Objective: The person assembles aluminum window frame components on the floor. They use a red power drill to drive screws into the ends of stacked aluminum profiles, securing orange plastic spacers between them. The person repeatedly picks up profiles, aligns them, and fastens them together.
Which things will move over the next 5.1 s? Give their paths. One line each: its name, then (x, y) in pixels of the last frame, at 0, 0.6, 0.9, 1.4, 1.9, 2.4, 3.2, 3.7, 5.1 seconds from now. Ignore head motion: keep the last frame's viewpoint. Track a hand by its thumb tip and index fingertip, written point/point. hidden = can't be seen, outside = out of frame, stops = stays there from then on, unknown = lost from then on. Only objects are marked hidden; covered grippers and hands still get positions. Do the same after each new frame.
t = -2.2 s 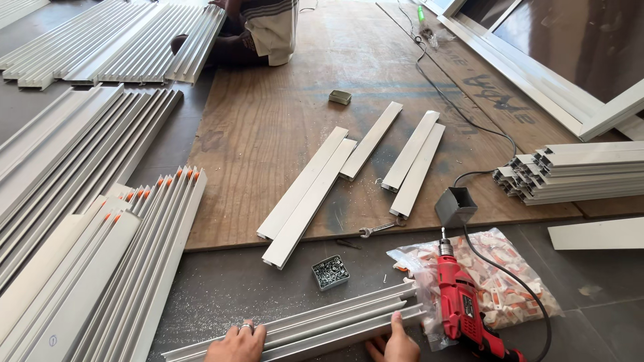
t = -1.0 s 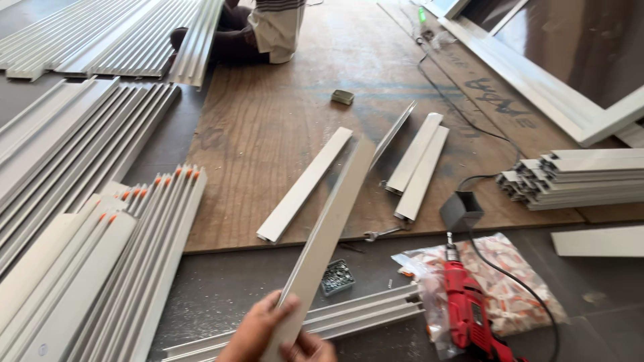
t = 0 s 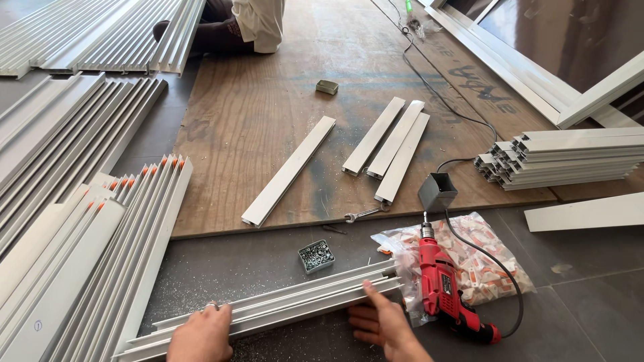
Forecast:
bundle of aluminum profiles: (274, 302) (270, 298) (266, 298) (265, 298) (264, 297) (267, 308) (280, 300) (259, 299) (230, 305)
long white aluminum profile: (267, 318) (272, 324) (282, 336) (289, 354) (280, 340) (270, 325) (281, 318) (258, 318) (228, 324)
left hand: (222, 350)/(222, 320) (234, 348)/(237, 316) outside/(248, 334) (248, 349)/(251, 321) (255, 313)/(243, 294) (247, 336)/(257, 285) (241, 329)/(266, 281) (214, 323)/(238, 280) (274, 330)/(262, 275)
right hand: (370, 283)/(367, 297) (381, 290)/(367, 299) (398, 295)/(377, 300) (382, 309)/(371, 321) (366, 290)/(354, 306) (373, 286)/(359, 307) (395, 280)/(407, 268) (370, 287)/(385, 270) (383, 290)/(382, 277)

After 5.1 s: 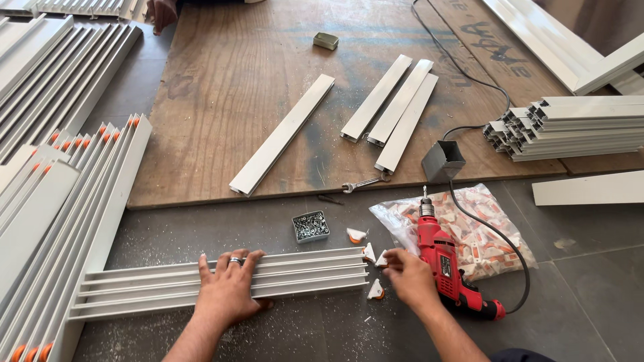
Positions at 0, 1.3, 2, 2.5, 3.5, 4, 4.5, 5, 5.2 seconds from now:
white and orange plastic roller: (382, 259) (354, 261) stops
white and orange plastic roller: (376, 291) (375, 293) (377, 268) (340, 273) stops
white and orange plastic roller: (369, 252) (369, 252) (369, 252) (369, 252) (362, 279) (355, 281) stops
white and orange plastic roller: (356, 235) (356, 235) (356, 235) (356, 235) (356, 235) (356, 235) (377, 252) (372, 252) (370, 255)
right hand: (385, 269)/(385, 255) (384, 297)/(377, 285) (383, 264)/(378, 273) (375, 259)/(372, 244) (372, 278)/(369, 277) (375, 240)/(375, 226) (387, 249)/(379, 245) (381, 252)/(375, 248) (379, 251)/(374, 247)

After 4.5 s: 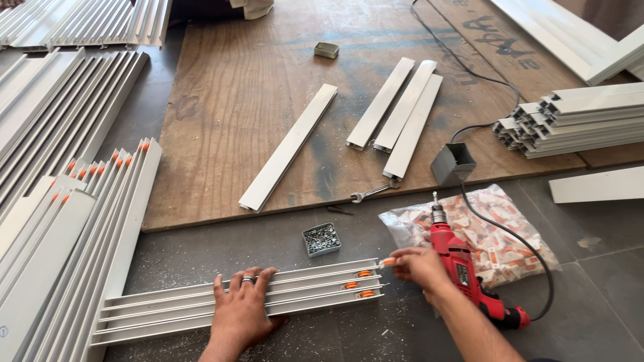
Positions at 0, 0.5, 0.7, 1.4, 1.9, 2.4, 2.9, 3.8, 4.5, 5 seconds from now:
red power drill: (457, 267) (457, 267) (457, 267) (457, 267) (450, 266) (486, 256) (451, 249) (422, 269) (434, 270) (419, 259)
white and orange plastic roller: (388, 262) (384, 262) (383, 265) (368, 262) stops
small metal screw: hidden hidden hidden hidden hidden hidden hidden (312, 231) (332, 275) hidden
left hand: (284, 323)/(270, 268) (284, 321)/(269, 269) (285, 325)/(269, 270) (286, 322)/(270, 269) (315, 243)/(318, 235) (325, 244)/(318, 239) (316, 236)/(311, 234) (307, 231)/(312, 228) (330, 283)/(332, 274) (349, 307)/(355, 274)
right hand: (399, 258)/(391, 254) (393, 262)/(387, 257) (391, 261)/(386, 257) (396, 278)/(402, 245) (439, 315)/(459, 248) (502, 269)/(476, 254) (480, 268)/(436, 241) (462, 288)/(420, 270) (452, 292)/(435, 250) (436, 279)/(421, 240)

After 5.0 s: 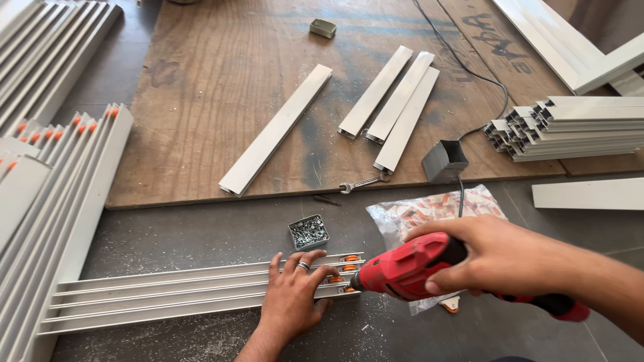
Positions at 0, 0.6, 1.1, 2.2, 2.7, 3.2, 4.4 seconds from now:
red power drill: (413, 267) (390, 268) (381, 270) (371, 280) (366, 277) stops
left hand: (327, 305)/(335, 270) (327, 304)/(335, 275) (326, 304)/(335, 274) (325, 303)/(333, 275) (328, 303)/(335, 271) (337, 304)/(337, 272) (338, 298)/(345, 275)
right hand: (426, 288)/(411, 243) (403, 294)/(387, 247) (396, 300)/(380, 254) (402, 309)/(374, 258) (398, 306)/(368, 257) (393, 304)/(363, 261) (401, 295)/(359, 262)

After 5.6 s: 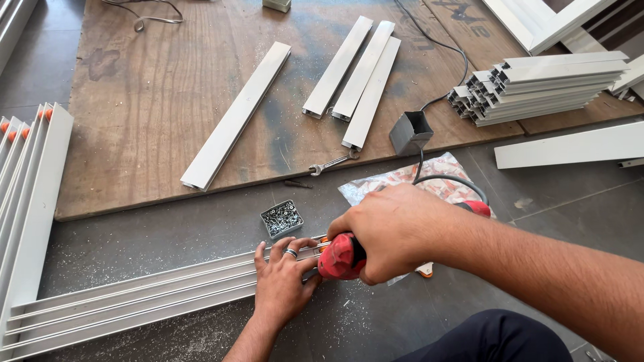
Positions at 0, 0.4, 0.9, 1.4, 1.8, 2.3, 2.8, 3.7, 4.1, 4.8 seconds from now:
red power drill: (341, 257) (338, 263) (344, 254) (423, 248) (389, 258) (383, 255) (385, 257) (392, 251) (385, 251) (399, 233)
bundle of aluminum profiles: (171, 299) (173, 297) (170, 295) (171, 294) (191, 287) stops
long white aluminum profile: (169, 321) (171, 319) (168, 317) (171, 316) (191, 306) stops
small metal screw: hidden hidden hidden hidden (275, 223) (269, 221) (281, 225) (280, 210) (274, 210) (222, 209)
left hand: (319, 280)/(322, 260) (319, 282)/(323, 253) (319, 282)/(320, 252) (320, 283)/(315, 245) (290, 242)/(287, 220) (280, 225)/(284, 213) (276, 222)/(288, 214) (271, 210)/(283, 202) (264, 208)/(274, 203) (270, 220)/(270, 210)
right hand: (376, 277)/(338, 243) (376, 278)/(339, 249) (380, 275)/(342, 241) (454, 269)/(429, 227) (424, 264)/(404, 247) (416, 254)/(400, 240) (417, 254)/(402, 240) (425, 253)/(392, 239) (419, 255)/(386, 240) (428, 240)/(399, 231)

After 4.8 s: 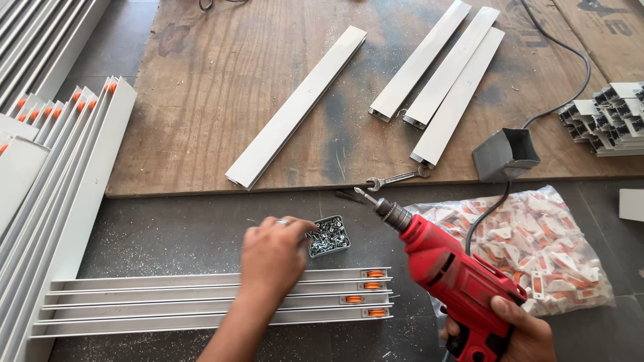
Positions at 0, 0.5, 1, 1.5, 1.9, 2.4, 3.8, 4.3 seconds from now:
red power drill: (461, 282) (454, 280) (446, 282) (432, 291) (432, 296) (499, 300) (417, 314) (405, 319)
bundle of aluminum profiles: (214, 303) (214, 303) (214, 303) (214, 303) (214, 303) (226, 308) (204, 303) (202, 302)
long white aluminum profile: (211, 325) (211, 325) (211, 325) (211, 325) (211, 325) (223, 330) (200, 326) (198, 326)
small metal screw: (254, 226) (215, 218) stops
small metal screw: hidden hidden hidden (313, 218) (314, 228) (367, 283) hidden hidden
left hand: (308, 238)/(309, 227) (318, 230)/(314, 230) (316, 232)/(313, 230) (307, 221)/(310, 221) (311, 228)/(314, 229) (354, 307)/(358, 285) (347, 320)/(363, 297) (347, 319)/(360, 295)
right hand: (501, 303)/(460, 277) (491, 301)/(458, 270) (478, 299)/(448, 272) (462, 306)/(438, 279) (468, 315)/(441, 283) (522, 336)/(505, 275) outside/(412, 281) outside/(400, 290)

